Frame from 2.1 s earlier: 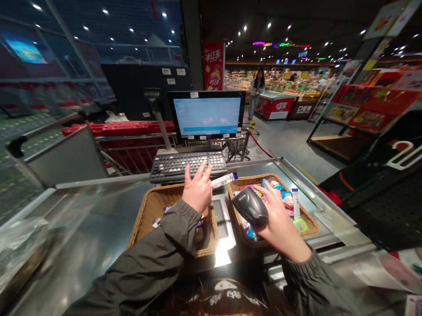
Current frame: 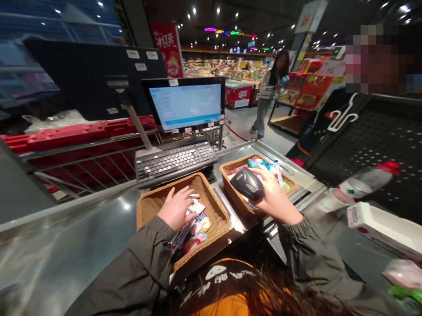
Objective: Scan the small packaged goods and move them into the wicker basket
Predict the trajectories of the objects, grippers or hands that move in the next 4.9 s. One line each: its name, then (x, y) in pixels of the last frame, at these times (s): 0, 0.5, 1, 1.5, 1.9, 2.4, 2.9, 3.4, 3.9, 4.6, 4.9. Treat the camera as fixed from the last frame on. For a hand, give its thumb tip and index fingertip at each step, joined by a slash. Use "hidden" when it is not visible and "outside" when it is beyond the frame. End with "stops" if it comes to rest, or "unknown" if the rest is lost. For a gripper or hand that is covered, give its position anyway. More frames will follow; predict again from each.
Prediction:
black barcode scanner: (247, 183) (306, 173) (308, 169) (303, 167) (284, 170) (226, 182) (207, 193) (202, 197) (200, 200) (223, 191) (244, 185)
white and blue candy stick: hidden hidden hidden (252, 168) (245, 156) (206, 165) (191, 172) (184, 175) (177, 180) (184, 200) (185, 200)
left hand: (196, 213)/(195, 207) (255, 192)/(249, 187) (257, 177)/(256, 174) (249, 169)/(248, 169) (237, 159)/(235, 158) (194, 173)/(191, 170) (171, 183)/(170, 179) (164, 187)/(163, 183) (160, 192)/(160, 189) (174, 206)/(174, 206) (187, 198)/(186, 192)
right hand: (250, 196)/(245, 176) (303, 184)/(306, 168) (306, 178)/(307, 162) (301, 175)/(301, 161) (284, 179)/(280, 163) (234, 191)/(224, 179) (214, 204)/(204, 190) (209, 210)/(198, 194) (209, 213)/(197, 198) (229, 203)/(221, 188) (248, 196)/(240, 177)

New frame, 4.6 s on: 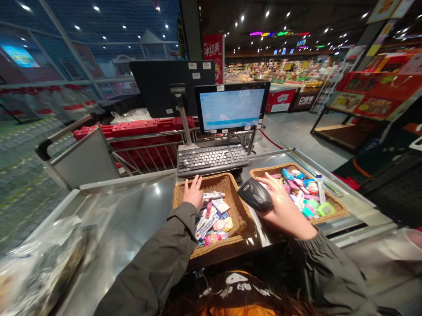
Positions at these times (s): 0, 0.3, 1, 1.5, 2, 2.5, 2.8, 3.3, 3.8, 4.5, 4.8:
black barcode scanner: (255, 194) (279, 192) (370, 196) (375, 191) (365, 190) (299, 180) (270, 183) (247, 186) (243, 186) (250, 186) (272, 184)
white and blue candy stick: hidden hidden hidden hidden (288, 190) (254, 164) (236, 164) (218, 166) (213, 178) (224, 219) (224, 230)
left hand: (203, 198)/(203, 198) (216, 193)/(216, 188) (305, 206)/(303, 198) (297, 195)/(294, 196) (291, 187)/(291, 187) (251, 169)/(250, 168) (229, 172)/(228, 171) (204, 175)/(205, 174) (202, 186)/(202, 185) (217, 223)/(218, 217) (232, 213)/(235, 202)
right hand: (259, 208)/(252, 191) (282, 205)/(276, 183) (362, 208)/(372, 185) (367, 202)/(377, 180) (361, 202)/(364, 183) (304, 191)/(295, 175) (277, 194)/(268, 174) (251, 199)/(244, 188) (248, 200)/(241, 185) (254, 200)/(247, 183) (277, 198)/(270, 179)

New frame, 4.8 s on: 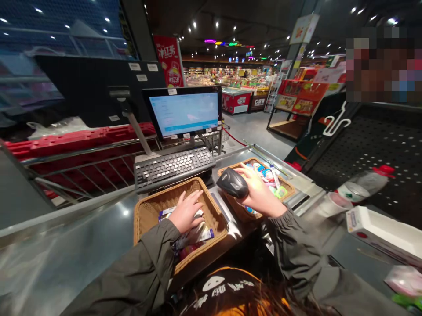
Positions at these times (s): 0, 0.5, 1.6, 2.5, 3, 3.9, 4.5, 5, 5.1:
black barcode scanner: (233, 183) (290, 169) (293, 166) (250, 173) (219, 181) (209, 191) (234, 187) (297, 174) (302, 174)
white and blue candy stick: hidden hidden hidden (224, 160) (196, 169) (188, 215) hidden hidden hidden
left hand: (203, 219)/(205, 208) (256, 192)/(255, 185) unknown
right hand: (239, 195)/(231, 178) (289, 181)/(288, 165) (293, 176)/(290, 163) (255, 181)/(247, 170) (226, 192)/(216, 180) (216, 203)/(207, 189) (237, 199)/(232, 180) (295, 185)/(295, 170) (299, 185)/(300, 169)

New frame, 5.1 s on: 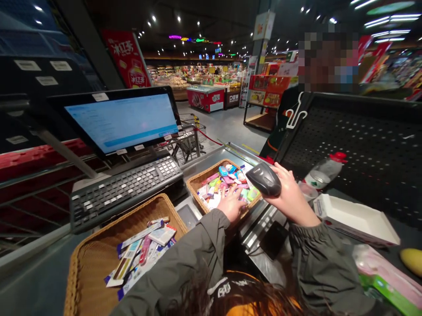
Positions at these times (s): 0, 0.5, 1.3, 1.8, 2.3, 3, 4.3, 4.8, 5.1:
black barcode scanner: (264, 179) (267, 177) (248, 183) (190, 213) (165, 239) (173, 229) (243, 181) (255, 173) (247, 174)
green and teal candy pack: hidden hidden (209, 178) (146, 198) (110, 220) (128, 244) hidden (145, 267) (145, 267)
left hand: (243, 209)/(247, 206) (236, 202)/(235, 193) (202, 189)/(200, 184) (142, 212)/(139, 208) (108, 233)/(107, 224) (121, 255)/(122, 249) (218, 212)/(218, 203) (230, 196)/(232, 198) (211, 186)/(213, 189)
right hand: (262, 192)/(261, 174) (265, 188)/(265, 171) (250, 195)/(245, 180) (199, 222)/(185, 206) (175, 249)/(158, 233) (181, 244)/(169, 227) (245, 194)/(241, 177) (257, 185)/(253, 173) (249, 185)/(244, 171)

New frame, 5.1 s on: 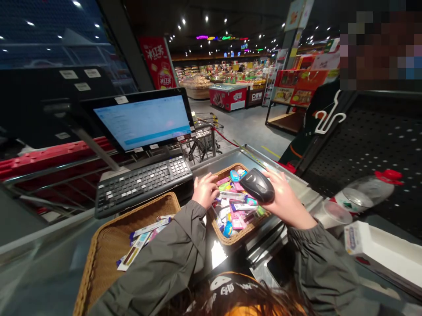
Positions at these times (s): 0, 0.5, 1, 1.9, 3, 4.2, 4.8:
black barcode scanner: (257, 185) (217, 191) (173, 212) (151, 229) (179, 214) (273, 186) (257, 190)
white and blue candy stick: (231, 195) (190, 181) (151, 190) (132, 204) (153, 229) (153, 229) hidden
left hand: (218, 192)/(219, 195) (165, 183)/(169, 187) (110, 205)/(118, 206) (90, 221)/(98, 224) (139, 229)/(141, 226) (239, 208)/(237, 200) (213, 196)/(214, 199)
right hand: (257, 198)/(254, 182) (222, 203)/(214, 188) (181, 226)/(170, 210) (159, 243)/(148, 225) (184, 228)/(175, 210) (273, 199)/(269, 182) (260, 204)/(253, 186)

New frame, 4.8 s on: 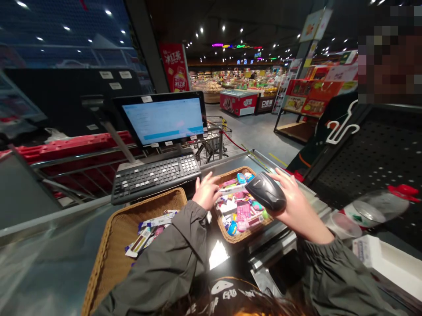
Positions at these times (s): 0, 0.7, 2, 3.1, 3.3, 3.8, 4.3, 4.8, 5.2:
black barcode scanner: (266, 190) (188, 209) (167, 228) (225, 199) (256, 193) (280, 191) (274, 188) (225, 196) (185, 209)
white and blue candy stick: (233, 189) (164, 183) (147, 215) (160, 221) (160, 221) (160, 221) (160, 221) hidden hidden
pink candy packet: hidden hidden hidden hidden (243, 210) (243, 210) (243, 199) (193, 187) (152, 201)
left hand: (221, 193)/(221, 196) (142, 198)/(145, 203) (126, 225)/(131, 228) (170, 226)/(172, 217) (204, 223)/(204, 213) (238, 204)/(238, 204) (237, 194)/(237, 199) (183, 182)/(185, 188) (140, 199)/(143, 204)
right hand: (267, 204)/(262, 186) (196, 221)/(185, 204) (174, 244)/(164, 223) (228, 215)/(223, 194) (255, 208)/(253, 187) (279, 204)/(278, 188) (274, 199)/(272, 185) (230, 206)/(224, 191) (192, 222)/(185, 206)

